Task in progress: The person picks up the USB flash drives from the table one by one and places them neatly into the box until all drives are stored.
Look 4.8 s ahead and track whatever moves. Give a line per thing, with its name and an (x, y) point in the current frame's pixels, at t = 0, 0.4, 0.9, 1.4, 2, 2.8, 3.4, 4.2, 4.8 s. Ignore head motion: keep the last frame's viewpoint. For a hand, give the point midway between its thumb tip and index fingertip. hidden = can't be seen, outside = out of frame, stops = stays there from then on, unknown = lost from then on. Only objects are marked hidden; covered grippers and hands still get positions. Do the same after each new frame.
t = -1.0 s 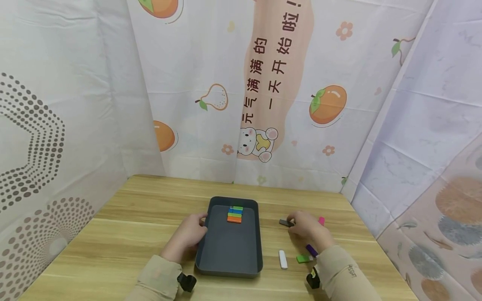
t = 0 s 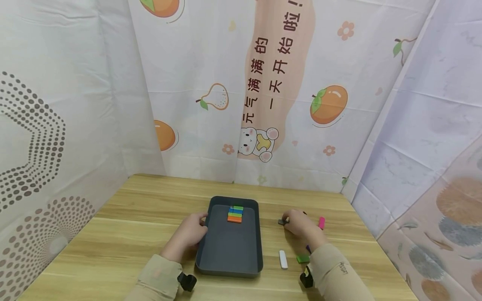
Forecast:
gray USB flash drive: (282, 222) (282, 221) (280, 220) (277, 216) (274, 210) (271, 203) (270, 201) (258, 203) (247, 204)
right hand: (284, 226) (283, 225) (281, 224) (276, 221) (274, 215) (269, 207) (269, 206) (257, 207) (246, 208)

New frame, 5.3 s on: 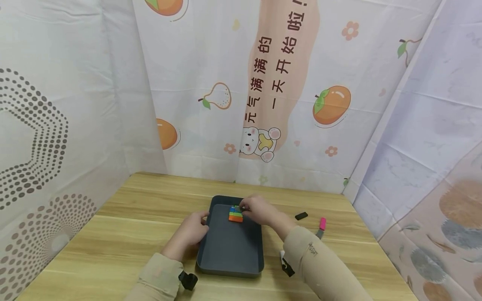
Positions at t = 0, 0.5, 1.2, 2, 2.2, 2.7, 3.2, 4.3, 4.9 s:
gray USB flash drive: (241, 208) (237, 214) (233, 221) stops
right hand: (239, 214) (234, 220) (233, 226) (232, 228) (232, 228) (232, 227) (235, 219) (252, 199) (270, 193)

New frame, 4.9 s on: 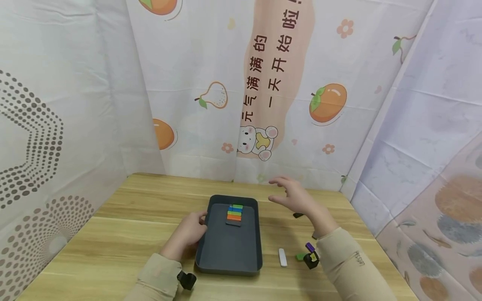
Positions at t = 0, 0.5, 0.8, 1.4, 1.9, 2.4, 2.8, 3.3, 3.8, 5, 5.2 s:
right hand: (268, 192) (280, 191) (289, 193) (297, 197) (297, 202) (301, 210) (300, 214) (298, 217) stops

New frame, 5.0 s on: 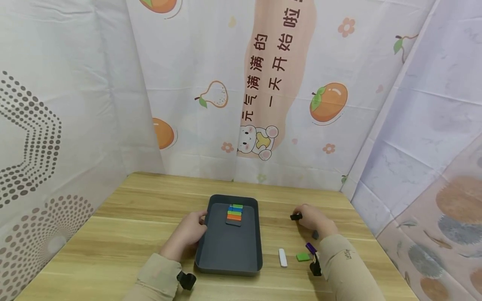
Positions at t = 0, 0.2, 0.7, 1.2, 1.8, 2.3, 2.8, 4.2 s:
black USB flash drive: (297, 217) (297, 216) (295, 217) (295, 217) (294, 216) (291, 213) (286, 208) (278, 194)
right hand: (296, 221) (296, 220) (296, 221) (296, 221) (295, 220) (290, 216) (285, 211) (275, 197)

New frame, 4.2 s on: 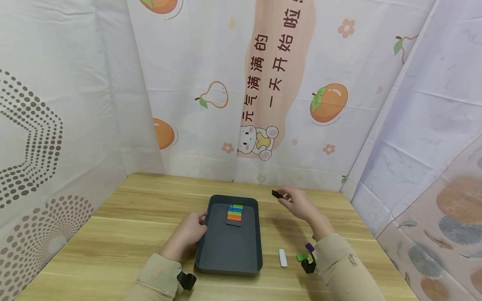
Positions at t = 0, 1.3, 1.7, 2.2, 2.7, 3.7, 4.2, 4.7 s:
black USB flash drive: (278, 195) (261, 193) (256, 194) (249, 197) (243, 201) (236, 213) (233, 218) (232, 223)
right hand: (275, 198) (259, 196) (254, 198) (247, 200) (242, 204) (233, 217) (232, 221) (231, 228)

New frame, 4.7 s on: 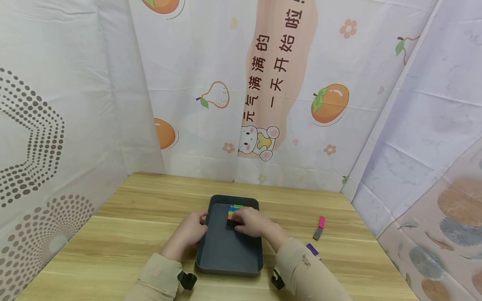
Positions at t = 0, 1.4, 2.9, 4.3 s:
right hand: (231, 228) (231, 231) (245, 208) (292, 200)

